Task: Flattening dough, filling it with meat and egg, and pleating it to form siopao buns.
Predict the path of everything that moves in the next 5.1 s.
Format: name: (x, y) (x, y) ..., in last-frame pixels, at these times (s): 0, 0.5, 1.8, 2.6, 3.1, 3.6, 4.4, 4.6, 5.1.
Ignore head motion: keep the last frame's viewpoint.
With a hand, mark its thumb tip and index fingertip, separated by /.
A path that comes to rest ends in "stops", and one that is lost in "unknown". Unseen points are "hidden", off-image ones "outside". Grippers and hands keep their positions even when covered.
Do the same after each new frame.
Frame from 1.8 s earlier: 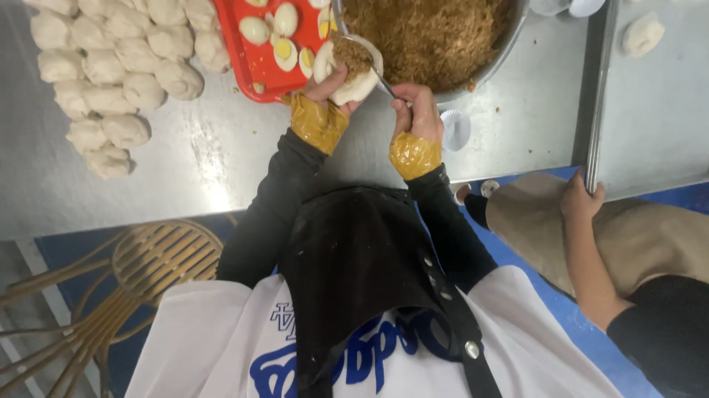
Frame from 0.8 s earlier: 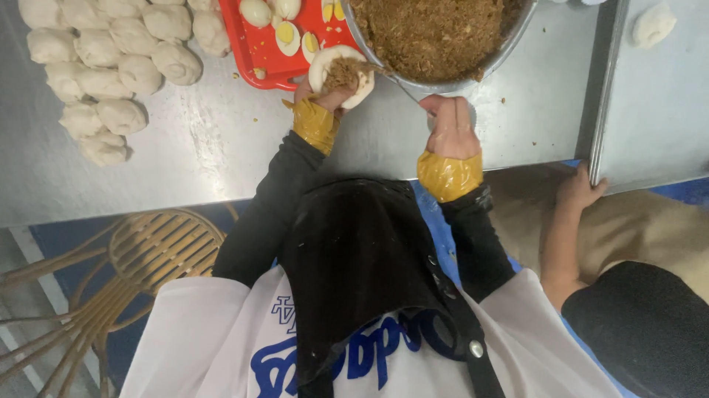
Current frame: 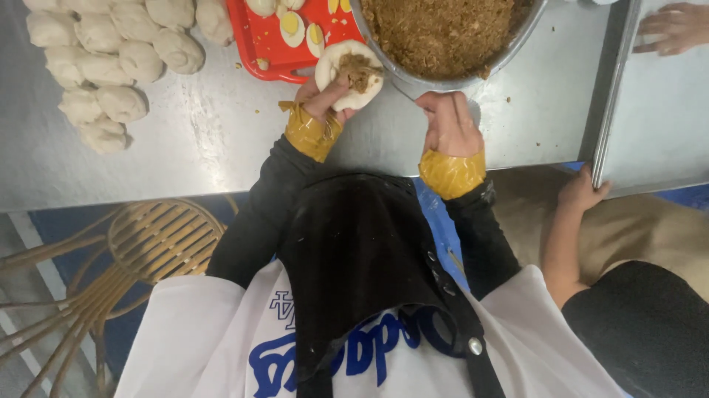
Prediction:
filled dough bun: (349, 75) (338, 91) (322, 109) (323, 114) (357, 78) (350, 64) (348, 75) (334, 85) (316, 100)
metal spoon: (401, 91) (498, 42) (472, 63) (460, 77) (442, 70) (391, 85) (420, 75) (470, 46) (455, 63)
left hand: (340, 76)/(348, 62) (326, 100)/(341, 71) (312, 114)/(323, 92) (313, 118)/(320, 99) (339, 76)/(358, 59) (345, 64)/(352, 49) (336, 78)/(349, 55) (336, 87)/(340, 66) (314, 106)/(319, 85)
right hand: (438, 113)/(427, 97) (519, 71)/(508, 50) (482, 75)/(479, 65) (477, 81)/(476, 75) (454, 82)/(456, 74) (409, 107)/(408, 97) (447, 91)/(443, 89) (493, 63)/(484, 62) (470, 62)/(471, 63)

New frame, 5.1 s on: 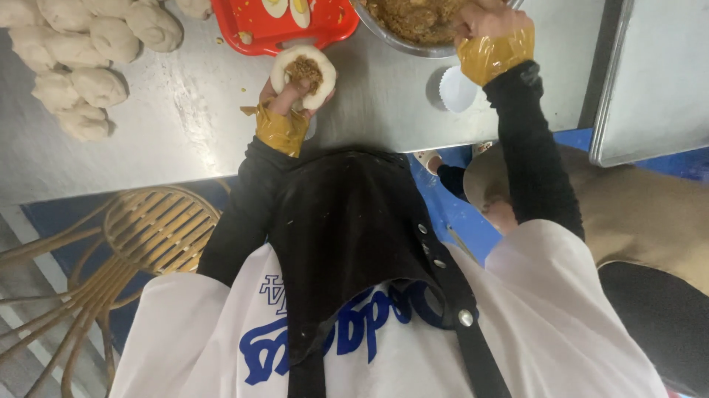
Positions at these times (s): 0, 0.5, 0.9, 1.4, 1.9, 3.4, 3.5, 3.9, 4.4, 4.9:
filled dough bun: (304, 76) (308, 76) (331, 54) (331, 47) (315, 78) (290, 100) (287, 100) (299, 95) (309, 88) (314, 88)
metal spoon: (449, 27) (456, 20) (418, 29) (382, 69) (442, 38) (510, 40) stops
boiled egg wedge: (299, 10) (299, 10) (299, 10) (299, 10) (299, 10) hidden hidden (332, 36) (318, 75) (319, 78)
left hand: (301, 82)/(306, 60) (306, 78)/(311, 58) (319, 47)/(335, 35) (329, 45)/(332, 26) (311, 73)/(321, 59) (282, 95)/(294, 76) (281, 93)/(293, 75) (280, 74)/(303, 74) (303, 79)/(318, 62) (310, 86)/(321, 60)
right hand: (465, 24)/(466, 26) (477, 25)/(483, 27) (443, 39)/(441, 35) (404, 80)/(403, 76) (453, 48)/(457, 41) unknown

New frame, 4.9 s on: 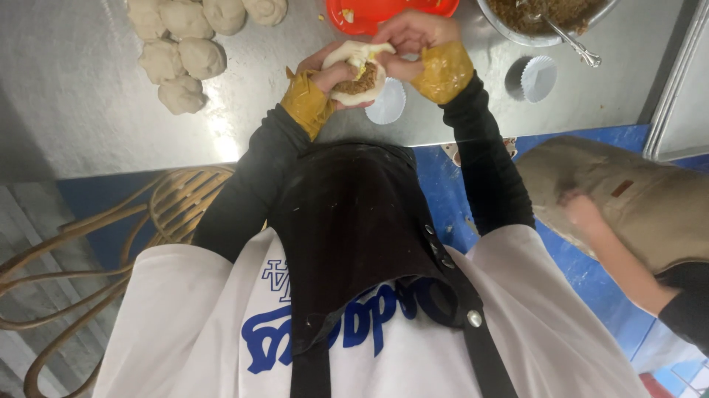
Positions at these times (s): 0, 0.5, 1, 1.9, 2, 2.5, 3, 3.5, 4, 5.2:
filled dough bun: (354, 73) (352, 64) (352, 66) (366, 68) (363, 72) (361, 77) (364, 62) (364, 45) (359, 50) (369, 49)
boiled egg wedge: (361, 63) (357, 58) (363, 64) (373, 75) (370, 78) (366, 87) hidden hidden hidden hidden
left hand: (351, 71)/(363, 45) (342, 56)/(361, 35) (358, 69)/(360, 34) (370, 71)/(376, 36) (367, 73)/(371, 37) (368, 80)/(375, 52) (359, 75)/(359, 29) (361, 45)/(352, 17) (347, 52)/(357, 26) (331, 34)/(365, 30)
right hand: (381, 58)/(378, 43) (369, 79)/(363, 71) (357, 70)/(357, 55) (391, 67)/(394, 46) (388, 71)/(389, 53) (376, 74)/(379, 46) (385, 70)/(387, 53) (383, 62)/(394, 50) (377, 59)/(386, 34) (387, 52)/(392, 38)

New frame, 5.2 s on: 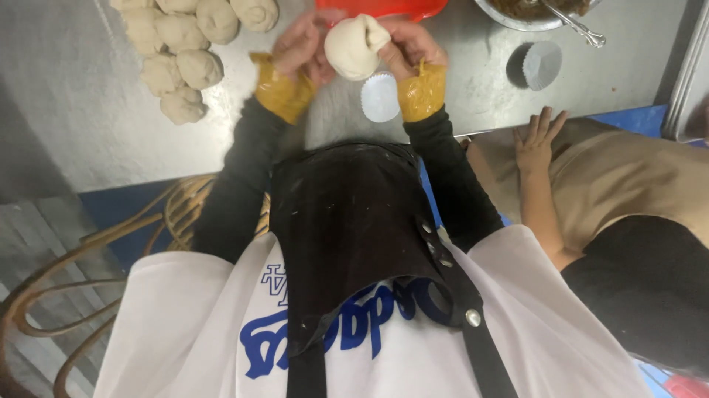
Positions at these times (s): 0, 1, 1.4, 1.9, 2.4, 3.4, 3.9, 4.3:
filled dough bun: (354, 48) (345, 52) (344, 60) (350, 65) (385, 95) (354, 65) (429, 41) outside
white paper liner: (380, 97) (380, 97) (380, 97) (377, 93) (376, 92) (345, 67) (431, 47) outside
left hand: (312, 37)/(350, 29) (308, 14)/(346, 33) (306, 9)/(361, 37) (323, 16)/(373, 43) (274, 47)/(302, 40) (292, 47)/(333, 43) (285, 64)/(336, 53) (282, 64)/(332, 51)
right hand: (373, 50)/(376, 34) (363, 69)/(367, 57) (395, 85)/(408, 66) (515, 137)/(539, 110) (520, 133)/(530, 108) (512, 125)/(538, 107) (501, 131)/(523, 113) (505, 142)/(502, 126)

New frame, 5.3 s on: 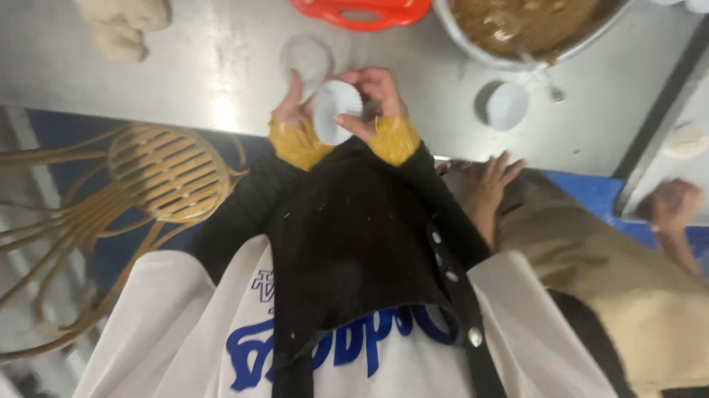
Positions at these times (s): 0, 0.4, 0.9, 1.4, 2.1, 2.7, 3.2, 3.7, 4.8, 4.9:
white paper liner: (337, 112) (330, 78) (347, 95) (320, 105) stops
plain dough piece: (120, 42) (120, 42) (125, 50) (147, 58) (269, 35) (317, 44) (322, 69) (326, 61) (315, 61) (317, 67)
left hand: (278, 64)/(347, 69) (190, 65)/(235, 52) (171, 60)/(151, 37) (170, 62)/(158, 66) (259, 48)/(270, 26) (307, 54)/(303, 12) (297, 70)/(326, 24) (315, 49)/(321, 45) (331, 86)/(328, 55) (329, 86)/(325, 56)
right hand: (469, 135)/(484, 120) (343, 74)/(348, 62) (350, 88)/(371, 66) (310, 67)/(327, 33) (466, 162)/(476, 145) (480, 171)/(506, 158) (469, 157)/(476, 150) (470, 161)/(490, 151) (469, 163)/(488, 153) (475, 159)/(491, 146)

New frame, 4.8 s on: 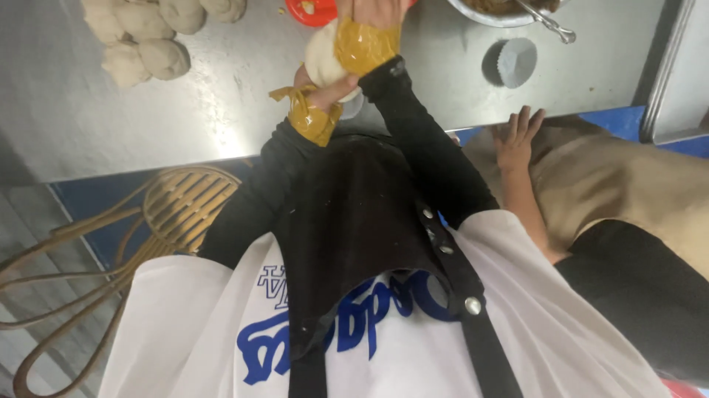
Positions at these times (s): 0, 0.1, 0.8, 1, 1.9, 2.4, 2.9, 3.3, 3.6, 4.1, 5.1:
plain dough piece: (331, 61) (334, 67) (328, 69) (352, 63) (327, 79) (312, 81) (311, 86) (309, 83) (303, 85) (314, 85) (332, 77)
left hand: (352, 81)/(342, 52) (350, 82)/(339, 54) (319, 78)/(327, 34) (347, 72)/(356, 54) (321, 83)/(328, 69) (302, 87)/(311, 67) (302, 88)/(309, 69) (300, 87)/(306, 66) (292, 88)/(298, 66) (302, 89)/(310, 67) (303, 67)/(326, 56)
right hand: (498, 129)/(517, 114) (503, 124)/(519, 106) (510, 76)/(503, 58) (395, 57)/(402, 41) (534, 18)/(529, 3) unknown

